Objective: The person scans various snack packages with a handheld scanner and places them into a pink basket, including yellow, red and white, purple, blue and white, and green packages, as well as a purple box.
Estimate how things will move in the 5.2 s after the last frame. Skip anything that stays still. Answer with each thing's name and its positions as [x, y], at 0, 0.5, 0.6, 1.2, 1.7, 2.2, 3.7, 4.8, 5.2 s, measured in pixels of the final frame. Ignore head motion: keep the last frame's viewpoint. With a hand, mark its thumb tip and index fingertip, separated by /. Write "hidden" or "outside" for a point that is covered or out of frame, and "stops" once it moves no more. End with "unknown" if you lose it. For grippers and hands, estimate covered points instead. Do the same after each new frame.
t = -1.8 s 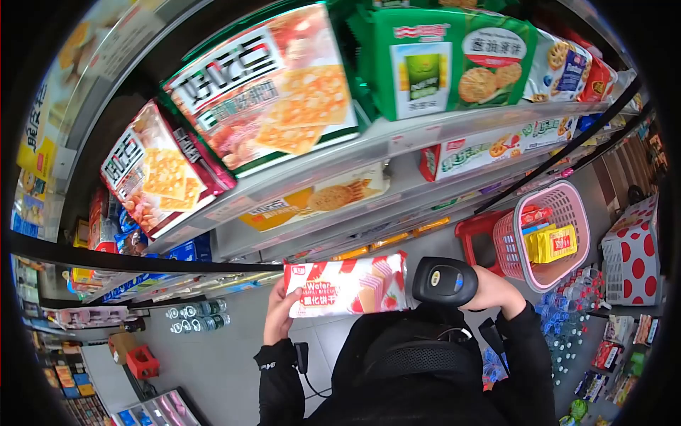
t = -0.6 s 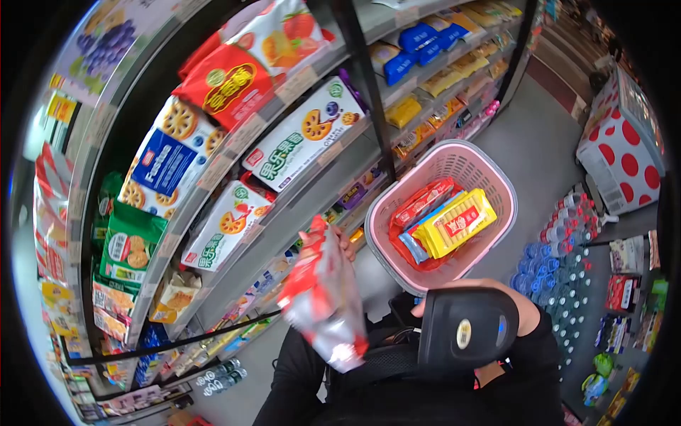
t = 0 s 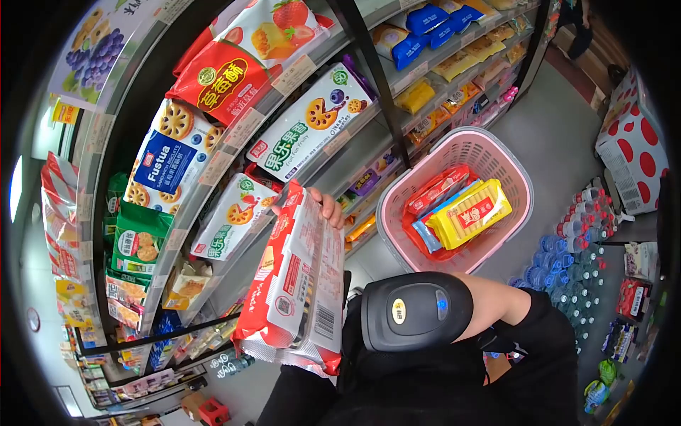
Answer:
black handheld barcode scanner: [415, 311] [423, 302] [441, 298] [519, 189] [521, 230] [498, 260] [363, 358] [459, 306] [508, 261]
red and white wafer pack: [296, 279] [301, 276] [313, 275] [434, 195] stops
left hand: [267, 208]/[318, 199] [278, 211]/[322, 204] [293, 215]/[333, 210] [384, 216]/[396, 213] [417, 202]/[422, 200] [412, 206]/[414, 207] [285, 343]/[291, 336] [378, 285]/[383, 281] [414, 247]/[417, 239]
right hand: [438, 345]/[413, 305] [443, 338]/[418, 291] [452, 332]/[429, 282] [508, 217]/[502, 195] [508, 250]/[509, 232] [484, 280]/[489, 255] [359, 378]/[363, 360] [457, 322]/[459, 298] [497, 282]/[506, 257]

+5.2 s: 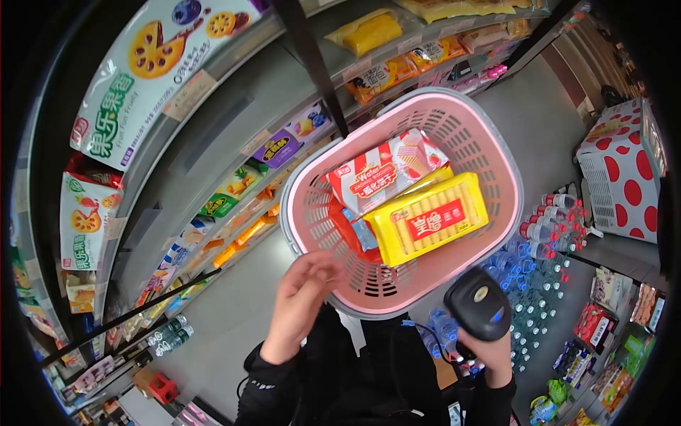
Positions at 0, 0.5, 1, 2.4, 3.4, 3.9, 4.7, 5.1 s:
black handheld barcode scanner: [479, 304] [486, 194] [492, 188] [230, 411] outside [165, 400] [173, 380] [177, 360]
yellow egg roll pack: [429, 220] [425, 227] [438, 229] [442, 215] stops
left hand: [326, 273]/[334, 257] [400, 239]/[382, 227] [409, 251]/[390, 237] [159, 349]/[161, 341] [174, 390]/[175, 383] [159, 364]/[157, 354] [164, 287]/[158, 281] [164, 285]/[158, 276]
right hand: [457, 334]/[476, 294] [480, 221]/[480, 213] [483, 215]/[485, 202] outside/[236, 414] outside [175, 417]/[168, 403] [179, 397]/[175, 381] [184, 379]/[178, 361]

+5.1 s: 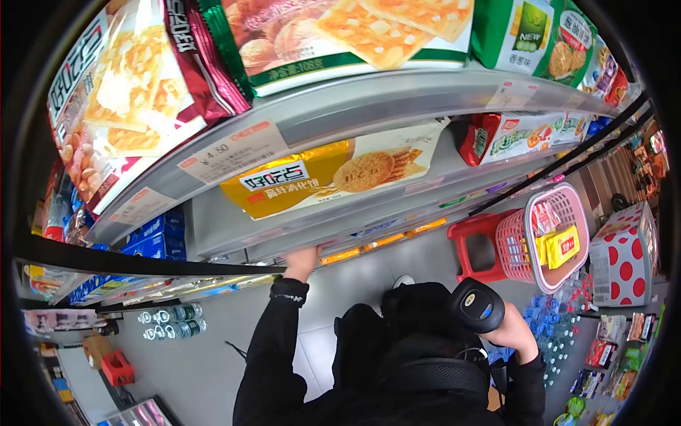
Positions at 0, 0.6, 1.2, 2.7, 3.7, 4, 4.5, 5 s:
black handheld barcode scanner: [477, 306] [477, 320] outside [603, 313] [603, 275] [600, 297] [586, 310] [571, 319]
purple and white biscuit pack: hidden [345, 302] [263, 381] [545, 279] [553, 211] [553, 203] [548, 214] [548, 214]
left hand: [322, 246]/[313, 232] [321, 323]/[314, 299] [252, 386]/[303, 383] [563, 270]/[564, 276] [558, 203]/[558, 195] [559, 211]/[566, 201] [525, 285]/[526, 278] [408, 319]/[407, 307]
right hand: [477, 331]/[478, 308] [477, 355]/[477, 324] outside/[394, 422] [600, 332]/[603, 301] [600, 285]/[601, 274] [596, 311]/[599, 299] [581, 330]/[584, 314] [566, 341]/[570, 317]

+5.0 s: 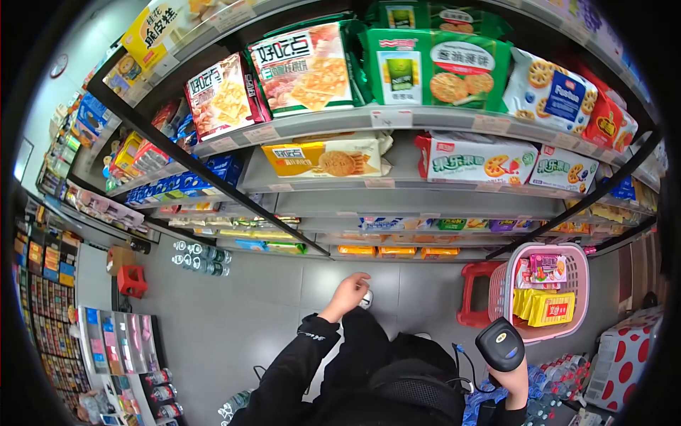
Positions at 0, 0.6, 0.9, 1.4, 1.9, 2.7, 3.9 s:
black handheld barcode scanner: [500, 344] [394, 293] [399, 304] [403, 297] [400, 289] [371, 269] [533, 306]
purple and white biscuit pack: hidden hidden hidden hidden hidden [285, 244] [489, 255]
left hand: [364, 286]/[368, 278] [318, 236]/[316, 227] [322, 223]/[322, 217] [328, 210]/[329, 206] [323, 214]/[323, 209] [282, 256]/[286, 250] [469, 206]/[503, 219]
right hand: [487, 365]/[500, 342] [385, 313]/[393, 298] [383, 321]/[398, 305] [385, 311]/[404, 295] [382, 310]/[402, 286] [365, 295]/[371, 272] [532, 333]/[531, 311]

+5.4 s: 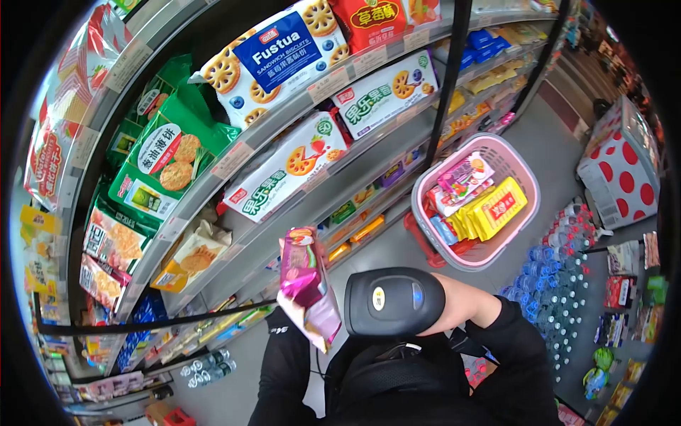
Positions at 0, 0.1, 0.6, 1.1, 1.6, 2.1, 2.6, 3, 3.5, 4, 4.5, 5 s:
black handheld barcode scanner: [394, 302] [390, 315] [453, 282] [523, 249] [524, 255] [500, 276] [389, 329] [361, 351] [371, 335] [422, 301] [413, 301] [357, 328]
purple and white biscuit pack: [309, 288] [320, 278] [375, 274] [457, 187] [466, 181] stops
blue and white wafer pack: hidden hidden hidden hidden hidden hidden [283, 269] [283, 269] [288, 267] [292, 266] [297, 264] [262, 328]
left hand: [274, 239]/[310, 232] [277, 239]/[306, 238] [324, 273]/[335, 265] [439, 196]/[436, 192] [459, 181]/[451, 181] [431, 231]/[434, 221] [270, 328]/[274, 319] [257, 324]/[260, 314] [291, 281]/[283, 265] [301, 263]/[292, 256] [295, 267]/[292, 257] [250, 334]/[253, 315]
right hand: [408, 338]/[386, 295] [403, 349]/[379, 300] [435, 317]/[435, 289] [513, 272]/[515, 263] [517, 277]/[518, 263] [491, 301]/[495, 283] [385, 355]/[385, 337] [358, 374]/[358, 355] [367, 357]/[370, 336] [414, 328]/[419, 302] [407, 326]/[410, 303] [353, 355]/[354, 320]

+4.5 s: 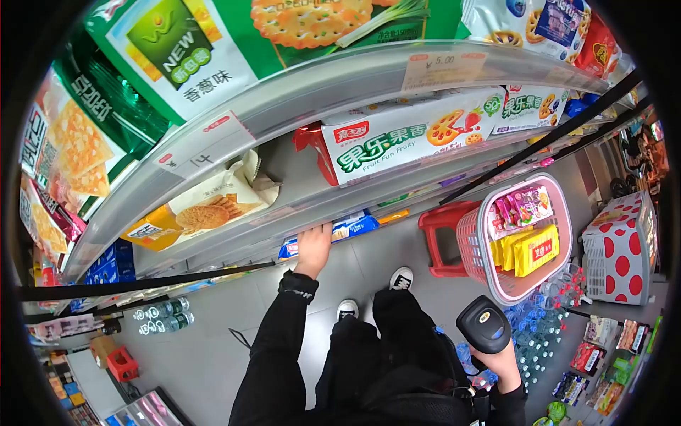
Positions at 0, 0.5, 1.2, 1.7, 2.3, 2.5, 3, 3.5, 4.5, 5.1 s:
black handheld barcode scanner: [483, 324] [459, 357] [407, 418] [534, 336] [587, 278] [578, 288] [561, 306] [557, 299] [543, 317] [439, 370]
blue and white wafer pack: [330, 234] [289, 322] [289, 374] [443, 334] [528, 249] [528, 222] [552, 236] [526, 237] [503, 249] [503, 249]
left hand: [325, 238]/[327, 224] [271, 333]/[275, 300] [278, 378]/[345, 379] [456, 341]/[484, 337] [540, 232]/[539, 242] [538, 209]/[530, 209] [558, 231]/[550, 218] [532, 240]/[542, 233] [519, 292]/[526, 280] [315, 356]/[319, 341]
right hand: [470, 350]/[479, 325] [440, 388]/[456, 346] outside/[415, 416] [530, 363]/[539, 333] [582, 303]/[585, 275] [571, 308]/[576, 281] [555, 321]/[556, 304] [552, 316]/[552, 300] [534, 337]/[536, 319] [427, 393]/[433, 372]

